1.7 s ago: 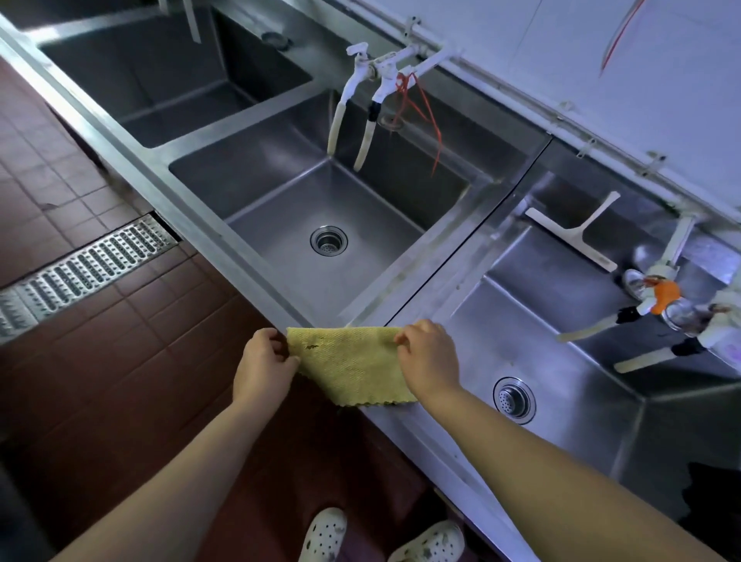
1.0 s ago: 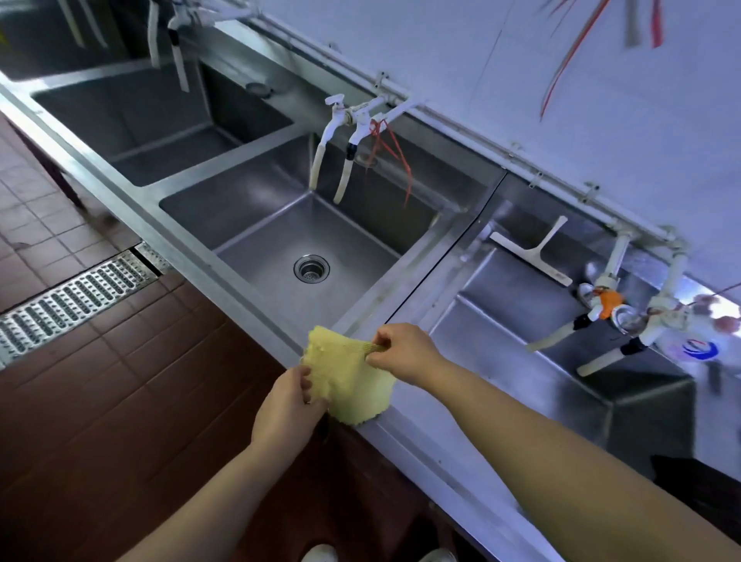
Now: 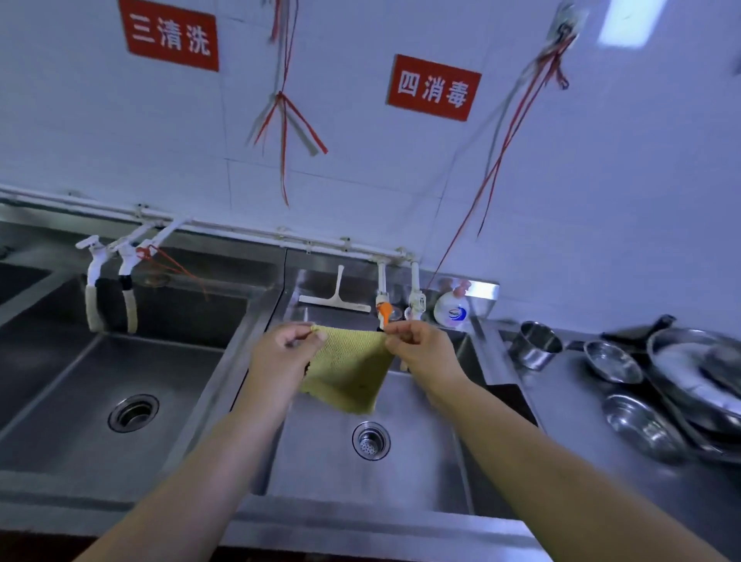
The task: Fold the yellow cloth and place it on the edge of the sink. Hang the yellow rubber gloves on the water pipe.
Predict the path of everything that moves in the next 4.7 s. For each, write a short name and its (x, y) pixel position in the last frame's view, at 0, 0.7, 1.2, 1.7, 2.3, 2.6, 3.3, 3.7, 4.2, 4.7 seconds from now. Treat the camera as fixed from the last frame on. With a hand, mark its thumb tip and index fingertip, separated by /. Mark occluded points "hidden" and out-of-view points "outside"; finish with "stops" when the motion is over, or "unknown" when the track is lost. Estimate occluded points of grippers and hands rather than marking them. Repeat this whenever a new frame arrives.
yellow cloth: (346, 366) (458, 352) (522, 319) (507, 312) (502, 322) (502, 314) (460, 331) hidden hidden hidden
left hand: (323, 331)/(318, 327) (437, 337)/(436, 337) (487, 346)/(479, 340) (478, 336)/(478, 330) (477, 352)/(466, 348) (463, 358)/(455, 350) (253, 421)/(253, 415) outside outside outside
right hand: (385, 342)/(384, 330) (448, 356)/(451, 355) (514, 336)/(521, 338) (507, 338)/(508, 341) (504, 350)/(505, 343) (503, 362)/(498, 350) (322, 390)/(327, 395) (11, 464)/(27, 466) outside outside

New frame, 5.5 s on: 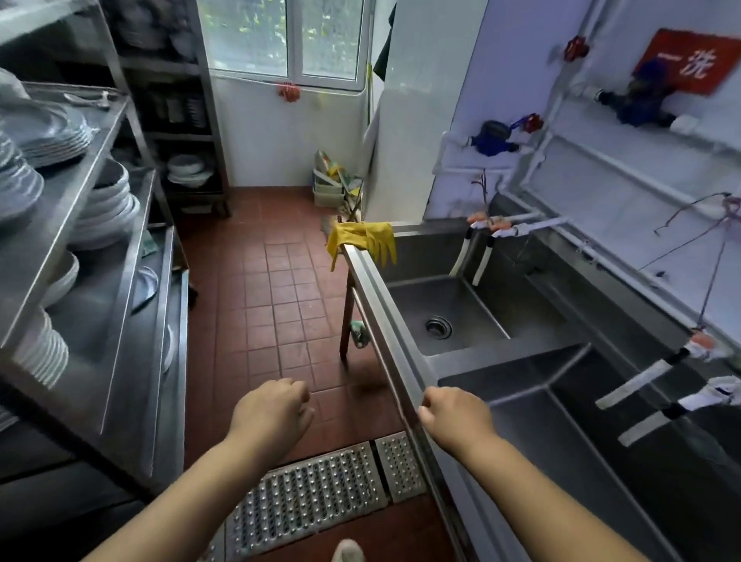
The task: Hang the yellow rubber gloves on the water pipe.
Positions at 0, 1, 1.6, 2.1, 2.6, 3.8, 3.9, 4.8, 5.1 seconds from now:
yellow rubber gloves: (362, 239) (362, 239) (362, 239) (365, 234) (363, 223) (353, 242) (353, 240) (431, 316) (473, 450)
left hand: (314, 399)/(308, 391) (350, 220)/(351, 220) (360, 205)/(361, 208) (380, 208)/(391, 209) (375, 198)/(375, 197) (345, 218)/(348, 218) (348, 216)/(351, 216) (445, 287)/(452, 293) (493, 415)/(502, 421)
right hand: (421, 401)/(426, 404) (401, 234)/(402, 240) (387, 222)/(391, 226) (391, 216)/(391, 215) (391, 208)/(390, 209) (367, 223)/(369, 222) (370, 224)/(372, 225) (439, 317)/(448, 319) (478, 466)/(494, 489)

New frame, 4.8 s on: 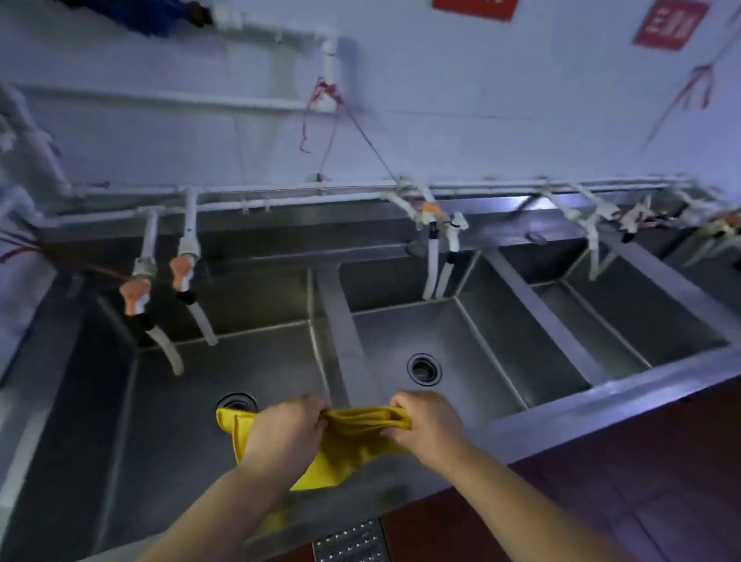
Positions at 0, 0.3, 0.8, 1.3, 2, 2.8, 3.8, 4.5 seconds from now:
yellow rubber gloves: (338, 440) (530, 434) (735, 435) outside outside outside outside outside
left hand: (325, 410)/(330, 400) (538, 408)/(534, 400) outside outside outside outside outside outside
right hand: (377, 433)/(390, 421) (585, 440)/(602, 431) outside outside outside outside outside outside

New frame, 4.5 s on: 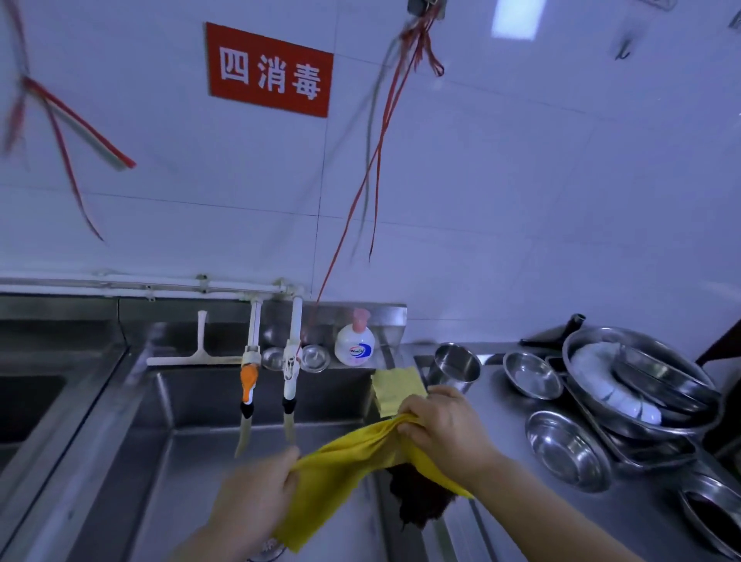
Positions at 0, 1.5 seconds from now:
yellow rubber gloves: (359, 461) (321, 318)
left hand: (299, 467)/(295, 475) (313, 274)/(328, 296)
right hand: (397, 417)/(397, 413) (335, 293)/(334, 292)

